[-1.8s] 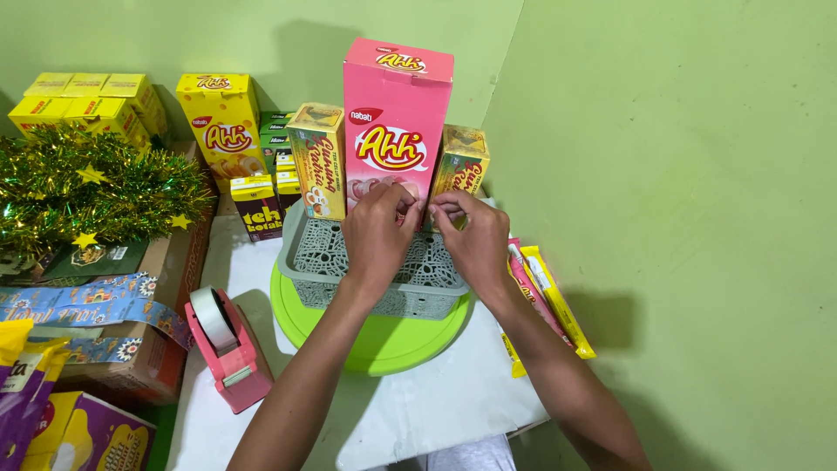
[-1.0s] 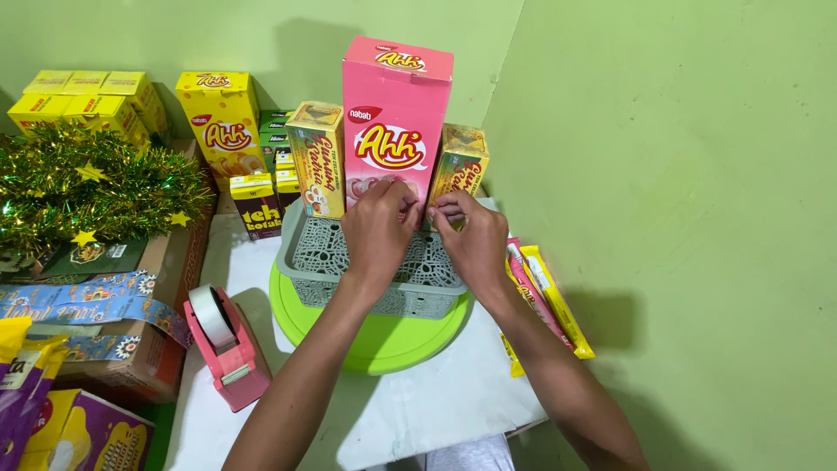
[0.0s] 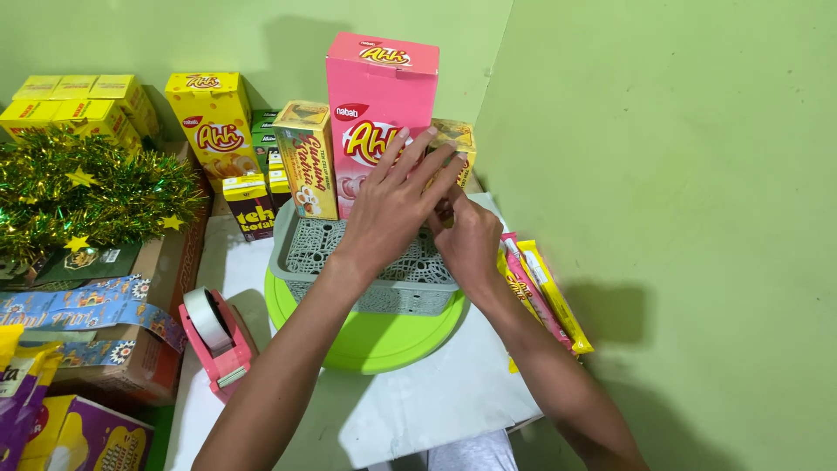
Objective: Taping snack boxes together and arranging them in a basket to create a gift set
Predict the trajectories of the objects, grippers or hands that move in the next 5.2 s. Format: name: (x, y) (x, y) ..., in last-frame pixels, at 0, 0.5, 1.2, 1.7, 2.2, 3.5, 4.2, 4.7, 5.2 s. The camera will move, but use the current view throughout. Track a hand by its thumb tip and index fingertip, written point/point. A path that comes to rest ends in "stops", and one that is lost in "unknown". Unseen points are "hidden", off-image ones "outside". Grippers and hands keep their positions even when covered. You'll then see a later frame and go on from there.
yellow Gunung Satria tea box: (455, 154) (454, 153) (453, 151) (451, 149) (451, 148) (442, 167) stops
left hand: (436, 179)/(460, 159) (433, 177)/(459, 159) (434, 171)/(450, 152) (433, 169)/(449, 149) (433, 171)/(449, 150) (397, 187)/(436, 170) (386, 269)/(383, 255) (381, 268)/(380, 255) (295, 317)/(291, 319)
right hand: (430, 211)/(443, 194) (433, 211)/(442, 192) (426, 206)/(445, 176) (433, 200)/(449, 186) (440, 195)/(453, 198) (465, 189)/(473, 175) (453, 200)/(462, 175) (451, 250)/(453, 232) (339, 349)/(336, 334)

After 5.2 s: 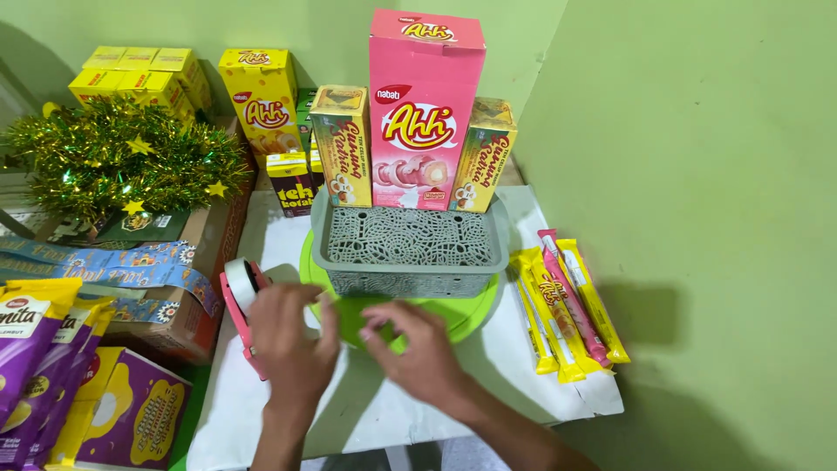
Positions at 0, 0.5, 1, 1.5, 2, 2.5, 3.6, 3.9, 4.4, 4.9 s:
strip of clear tape: hidden hidden (261, 338) (257, 336) (266, 353) (270, 362) (269, 364) (276, 358) (271, 363) (262, 376)
left hand: (323, 296)/(319, 297) (228, 339)/(227, 344) (258, 338)/(263, 337) (251, 328)/(255, 334) (269, 357)/(270, 366) (273, 357)/(278, 367) (264, 361)/(267, 369) (273, 358)/(242, 362) (268, 358)/(248, 343) (257, 374)/(249, 344)
right hand: (364, 332)/(362, 317) (268, 377)/(278, 321) (260, 355)/(268, 336) (268, 361)/(267, 332) (279, 359)/(270, 329) (265, 366)/(262, 372) (274, 367)/(268, 377) (282, 367)/(273, 378) (273, 367)/(265, 376) (260, 382)/(254, 391)

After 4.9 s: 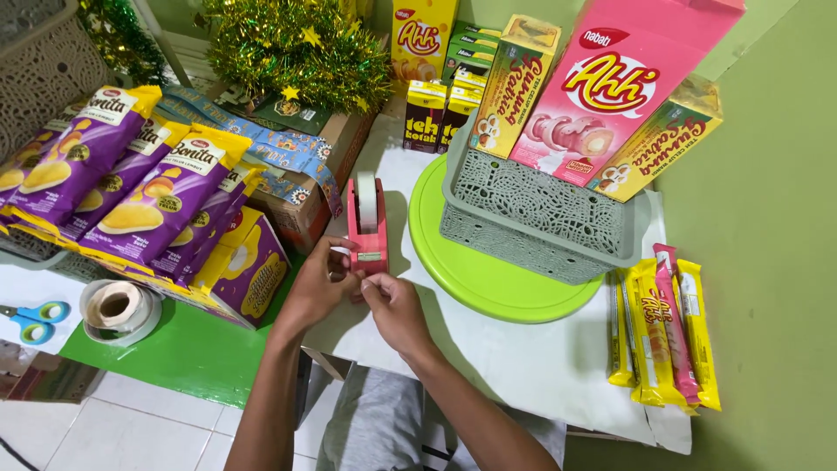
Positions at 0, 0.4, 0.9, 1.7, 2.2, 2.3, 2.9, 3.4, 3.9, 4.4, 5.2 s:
strip of clear tape: (362, 280) (385, 287) (537, 239) (621, 213) (631, 195) (634, 188) (618, 195) (617, 196) (614, 194) (618, 195) (621, 195)
left hand: (357, 277)/(356, 249) (386, 284)/(372, 262) (536, 239)/(533, 234) (612, 217)/(615, 208) (612, 202)/(631, 172) (605, 190)/(622, 166) (577, 218)/(592, 207) (574, 218)/(588, 211) (572, 218)/(585, 212) (591, 221)/(613, 208) (602, 229)/(615, 205)
right hand: (362, 284)/(354, 290) (389, 293)/(381, 295) (544, 248)/(534, 248) (623, 212)/(631, 186) (638, 195)/(642, 186) (651, 190)/(652, 183) (643, 199)/(642, 191) (636, 205)/(638, 196) (630, 201)/(630, 191) stops

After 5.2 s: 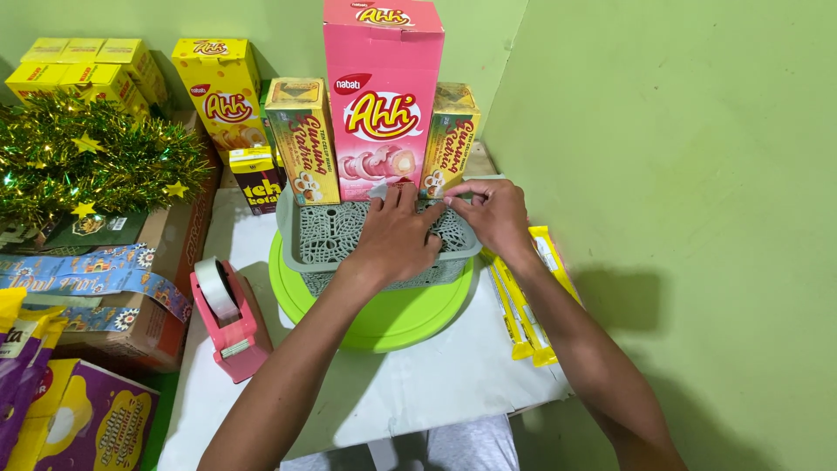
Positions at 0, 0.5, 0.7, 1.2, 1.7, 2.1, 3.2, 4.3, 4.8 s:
right hand: (452, 202)/(447, 194) (453, 201)/(446, 191) (454, 203)/(446, 193) (452, 202)/(446, 191) (454, 196)/(447, 189) (452, 197)/(456, 193) (442, 191)/(461, 184) (452, 193)/(460, 155) (453, 194)/(459, 156)

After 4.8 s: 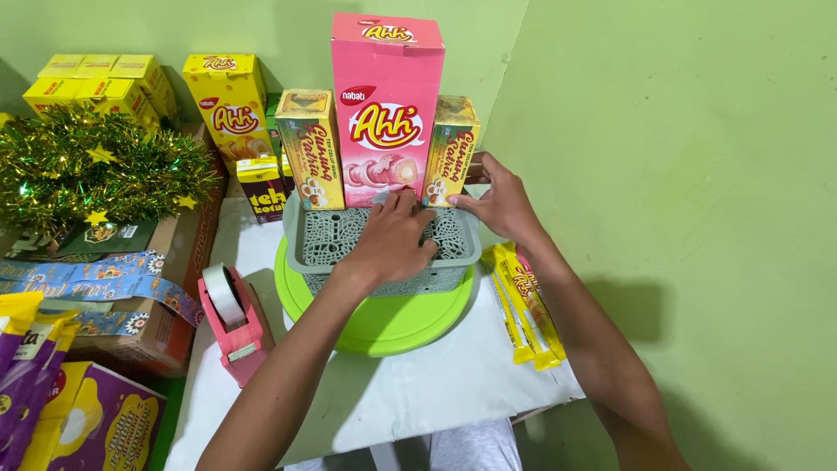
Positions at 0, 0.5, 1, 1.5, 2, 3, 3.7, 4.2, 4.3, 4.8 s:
left hand: (429, 244)/(433, 217) (425, 243)/(440, 214) (432, 244)/(445, 216) (431, 245)/(442, 215) (427, 241)/(435, 216) (402, 246)/(397, 222) (405, 243)/(394, 220) stops
right hand: (453, 201)/(459, 164) (456, 205)/(461, 160) (454, 205)/(457, 158) (456, 205)/(460, 157) (455, 206)/(465, 161) (460, 215)/(465, 180) (461, 210)/(466, 179) (462, 206)/(467, 181) (461, 207)/(465, 184) (462, 211)/(464, 189)

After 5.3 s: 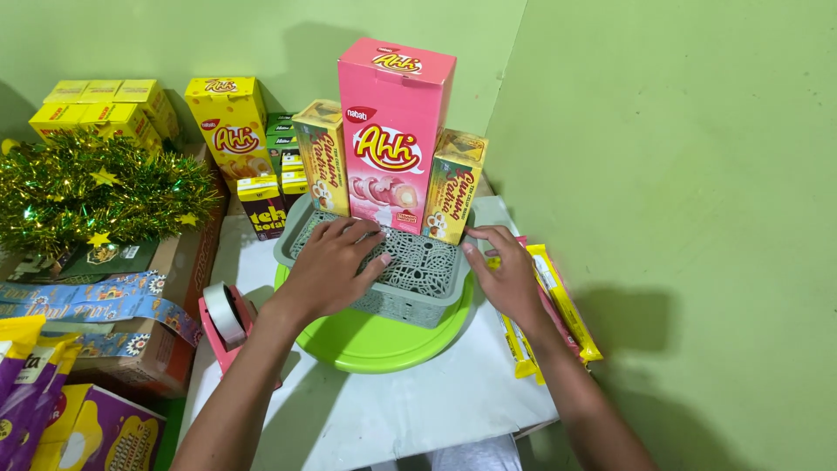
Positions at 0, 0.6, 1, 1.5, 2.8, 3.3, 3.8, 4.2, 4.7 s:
tall pink Ahh snack box: (392, 136) (411, 141) (426, 138) (415, 150) (416, 152) stops
yellow Gunung Satria tea box: (322, 157) (349, 150) (380, 147) hidden hidden hidden hidden hidden hidden
yellow Gunung Satria tea box: (454, 186) (454, 213) (435, 238) (370, 248) (367, 249) (371, 248) (376, 249) (379, 250) (384, 251)
left hand: (383, 257)/(382, 242) (406, 323)/(400, 294) (329, 312)/(339, 298) (281, 302)/(266, 269) (292, 296)/(278, 267) (296, 300)/(280, 273) (300, 306)/(282, 278) stops
right hand: (467, 245)/(466, 233) (498, 283)/(472, 259) (467, 315)/(465, 287) (407, 376)/(403, 343) (438, 286)/(424, 258) (441, 275)/(426, 257) (444, 272)/(427, 255) stops

